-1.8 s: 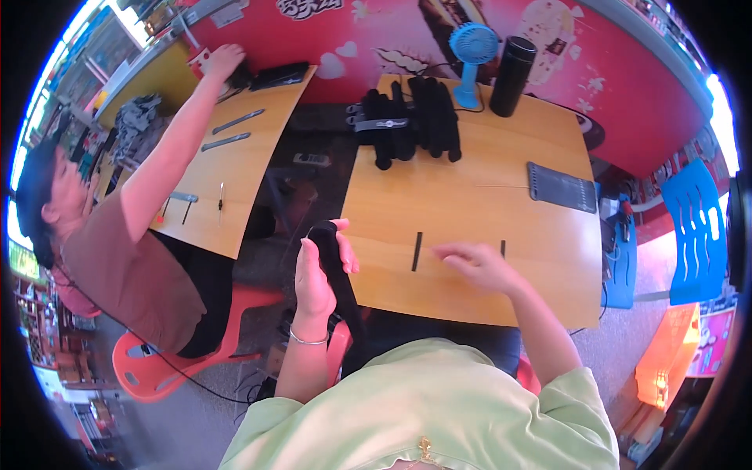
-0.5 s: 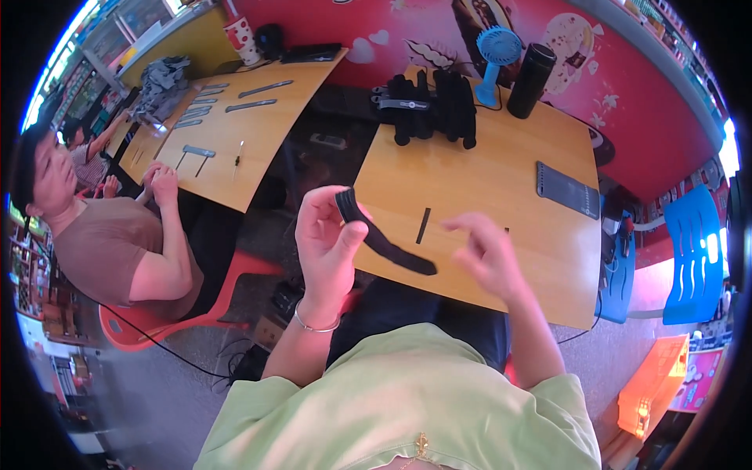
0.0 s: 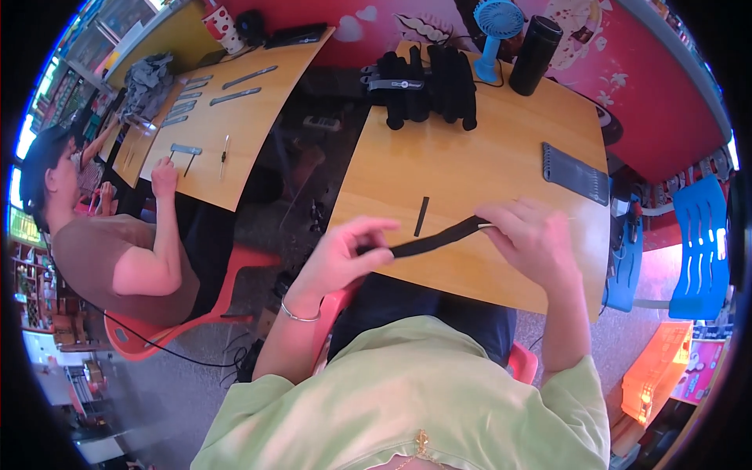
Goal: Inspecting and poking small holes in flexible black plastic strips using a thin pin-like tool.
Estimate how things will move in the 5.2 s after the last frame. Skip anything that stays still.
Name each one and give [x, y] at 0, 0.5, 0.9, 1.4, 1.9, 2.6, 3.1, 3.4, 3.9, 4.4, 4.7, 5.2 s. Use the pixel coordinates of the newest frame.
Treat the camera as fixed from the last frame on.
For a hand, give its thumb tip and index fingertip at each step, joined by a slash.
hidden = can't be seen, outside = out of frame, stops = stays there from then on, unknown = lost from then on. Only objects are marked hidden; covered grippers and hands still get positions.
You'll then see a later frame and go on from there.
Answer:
stack of black straps: [429, 243] [377, 170] [364, 190] [343, 200] [351, 203] [326, 205] [326, 208] [324, 211] [320, 217] [319, 234] [320, 250] [317, 249]
thin wooden pick: [486, 226] [429, 211] [444, 217] [431, 229] [461, 229] [414, 225] [416, 234] [412, 228] [412, 228] [415, 235] [406, 227] [405, 235]
left hand: [389, 250]/[401, 224] [391, 206]/[408, 185] [398, 209]/[398, 185] [396, 207]/[399, 189] [390, 206]/[396, 195] [390, 210]/[397, 196] [381, 209]/[385, 196] [385, 212]/[387, 196] [390, 216]/[383, 198] [396, 222]/[377, 200] [395, 224]/[370, 204] [392, 223]/[368, 206]
right hand: [496, 227]/[490, 212] [460, 230]/[451, 200] [455, 230]/[447, 202] [444, 238]/[436, 215] [466, 248]/[461, 227] [437, 251]/[428, 234] [443, 251]/[425, 222] [442, 248]/[423, 218] [450, 246]/[424, 219] [437, 253]/[419, 226] [432, 247]/[416, 222] [417, 248]/[404, 226]

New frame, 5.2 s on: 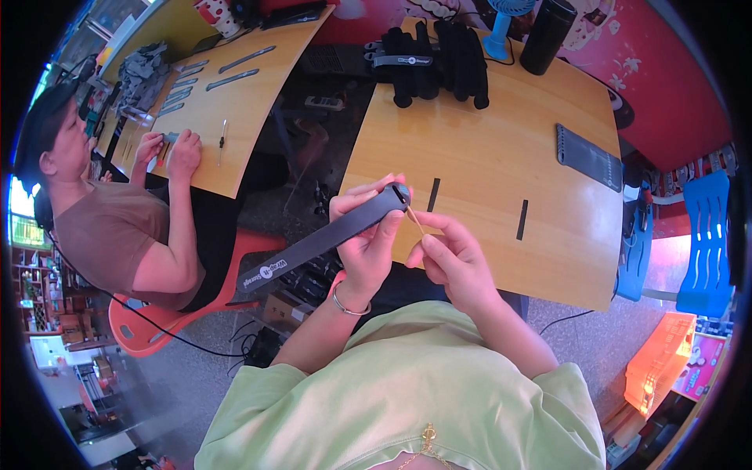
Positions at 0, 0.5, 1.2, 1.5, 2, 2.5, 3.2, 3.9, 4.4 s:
stack of black straps: [323, 240] [332, 210] [353, 171] [367, 169] [411, 164] [451, 161] [382, 228] [394, 185] [395, 182]
thin wooden pick: [417, 222] [412, 204] [414, 198] [420, 193] [424, 230] [474, 238] [666, 126] [607, 141] [575, 150]
black strap with logo: hidden hidden hidden hidden hidden hidden [583, 112] [546, 111] [526, 139]
left hand: [405, 210]/[378, 191] [411, 210]/[400, 186] [430, 204]/[406, 165] [432, 225]/[425, 195] [420, 220]/[431, 194] [450, 222]/[463, 222] [348, 268]/[357, 273] [375, 230]/[389, 241] [377, 222]/[392, 233]
right hand: [431, 236]/[416, 212] [431, 218]/[425, 183] [441, 209]/[433, 191] [458, 200]/[445, 185] [460, 245]/[451, 222] [470, 235]/[471, 214] [644, 120]/[643, 111] [568, 143]/[571, 135] [571, 159]/[583, 149]

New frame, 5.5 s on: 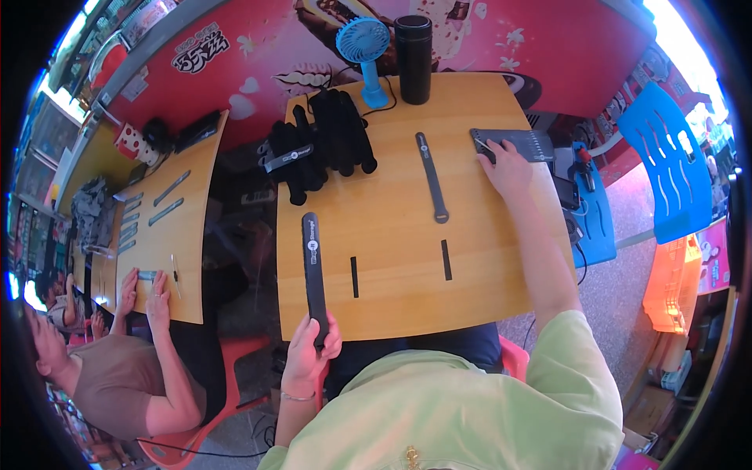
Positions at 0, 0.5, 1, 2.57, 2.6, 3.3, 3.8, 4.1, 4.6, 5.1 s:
stack of black straps: [314, 277] [317, 271] [305, 265] [288, 333] [293, 334] [295, 333] [272, 264] [277, 264] [304, 262] [370, 270]
thin wooden pick: [484, 146] [428, 186] hidden [359, 288] [362, 290] [345, 282] [341, 272] [344, 270] [379, 273] hidden
black strap with logo: [431, 176] [432, 171] [468, 171] [445, 182] stops
left hand: [315, 315]/[333, 316] [316, 307]/[337, 311] [327, 288]/[340, 271] [348, 282]/[324, 275] [349, 283]/[323, 276] [346, 283]/[318, 279] [338, 273]/[315, 249] [353, 274]/[324, 246] [349, 294]/[342, 271] [379, 328]/[383, 301]
right hand: [485, 155]/[496, 139] [439, 190]/[441, 173] [469, 186]/[468, 169] [377, 291]/[359, 268] [375, 296]/[358, 269] [363, 286]/[352, 259] [357, 282]/[339, 262] [365, 270]/[351, 259] [383, 293]/[366, 268] [385, 263]/[378, 264]

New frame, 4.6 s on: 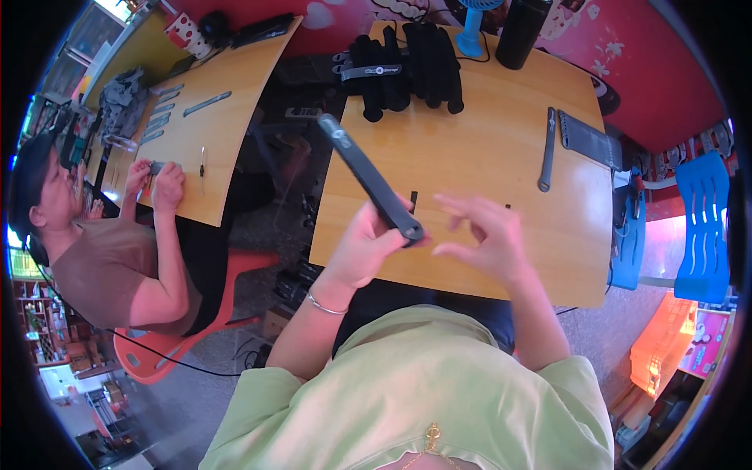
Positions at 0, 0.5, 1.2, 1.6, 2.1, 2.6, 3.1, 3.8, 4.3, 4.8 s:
stack of black straps: [370, 179] [441, 208] [445, 223] [374, 229] [368, 193] [361, 184] [350, 176] [326, 200] [339, 252] [324, 204]
thin wooden pick: [452, 214] hidden hidden [597, 112] [524, 148] [489, 172] [432, 211] [415, 214] [414, 218] [403, 197]
black strap with logo: hidden [449, 225] [499, 191] [573, 104] [525, 134] [536, 138] stops
left hand: [412, 227]/[410, 200] [433, 274]/[443, 245] [418, 255]/[437, 251] [354, 260]/[372, 265] [372, 235]/[391, 215] [387, 220]/[394, 186] [395, 196]/[396, 175] [396, 204]/[385, 181] [403, 211]/[383, 193] [395, 202]/[381, 180]
right hand: [448, 237]/[442, 203] [464, 204]/[458, 202] [528, 164]/[521, 162] [590, 103]/[587, 96] [522, 157]/[529, 147] [531, 156]/[543, 134] [447, 222]/[436, 198] [439, 228]/[427, 205] [420, 226]/[416, 204] [411, 204]/[413, 186]

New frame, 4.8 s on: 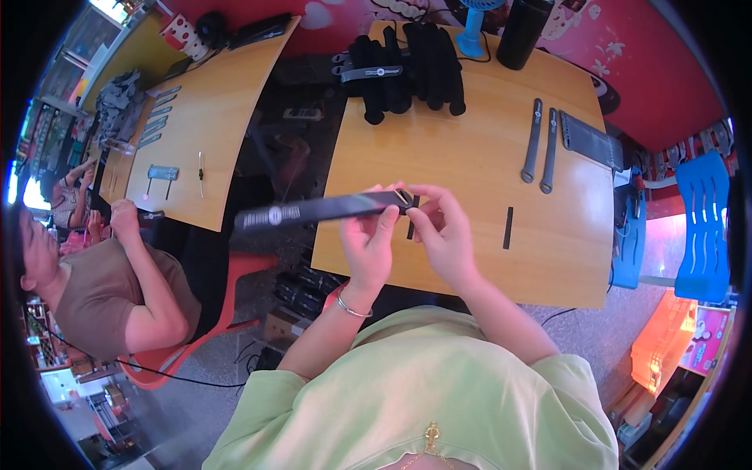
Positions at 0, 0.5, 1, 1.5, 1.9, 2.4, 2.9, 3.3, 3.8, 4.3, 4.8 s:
stack of black straps: [325, 209] [351, 160] [345, 175] [357, 176] [419, 170] [441, 227] [330, 192] [291, 174] [323, 171] [339, 177] [326, 200]
thin wooden pick: [405, 201] [406, 202] [406, 207] [405, 223] [445, 248] hidden hidden hidden hidden hidden [417, 220]
black strap with logo: hidden hidden hidden hidden hidden [538, 160] [559, 77] [503, 105] [515, 125] stops
left hand: [398, 206]/[384, 184] [411, 205]/[396, 172] [409, 224]/[408, 199] [397, 230]/[398, 204] [419, 221]/[433, 223] [407, 263]/[414, 273] [323, 237]/[341, 244] [299, 210]/[325, 210] [330, 203]/[354, 190] [383, 196]/[381, 174] [398, 207]/[381, 178]
right hand: [414, 208]/[415, 190] [419, 208]/[415, 200] [429, 207]/[425, 200] [436, 237]/[429, 214] [438, 248]/[440, 221] [584, 121]/[580, 118] [581, 76]/[582, 69] [530, 114]/[530, 110] [498, 167]/[509, 147] [454, 216]/[441, 190] [434, 229]/[431, 205]

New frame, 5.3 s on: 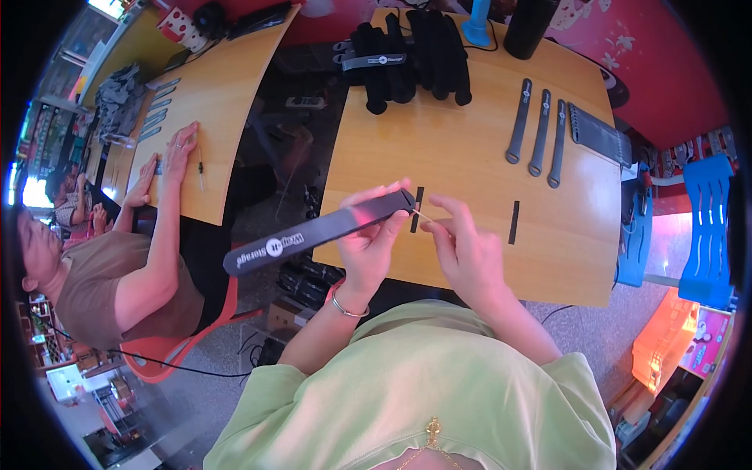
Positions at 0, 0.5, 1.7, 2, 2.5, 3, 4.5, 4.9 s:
stack of black straps: [322, 229] [318, 219] [352, 153] [346, 156] [400, 180] [375, 171] [343, 178] [355, 170]
thin wooden pick: [425, 217] [419, 207] [405, 212] [398, 216] [456, 238] [514, 261] [507, 124] hidden
black strap with logo: hidden hidden hidden hidden [421, 216] hidden [508, 99] [508, 107]
left hand: [407, 212]/[386, 182] [405, 208]/[385, 179] [402, 234]/[403, 201] [407, 225]/[405, 195] [408, 249]/[412, 248] [404, 220]/[411, 209] [344, 210]/[368, 209] [377, 198]/[390, 175]
right hand: [436, 225]/[441, 198] [433, 213]/[432, 182] [430, 216]/[419, 203] [422, 221]/[414, 208] [455, 205]/[443, 195] [435, 267]/[428, 238] [510, 121]/[517, 113] [505, 138]/[515, 124]

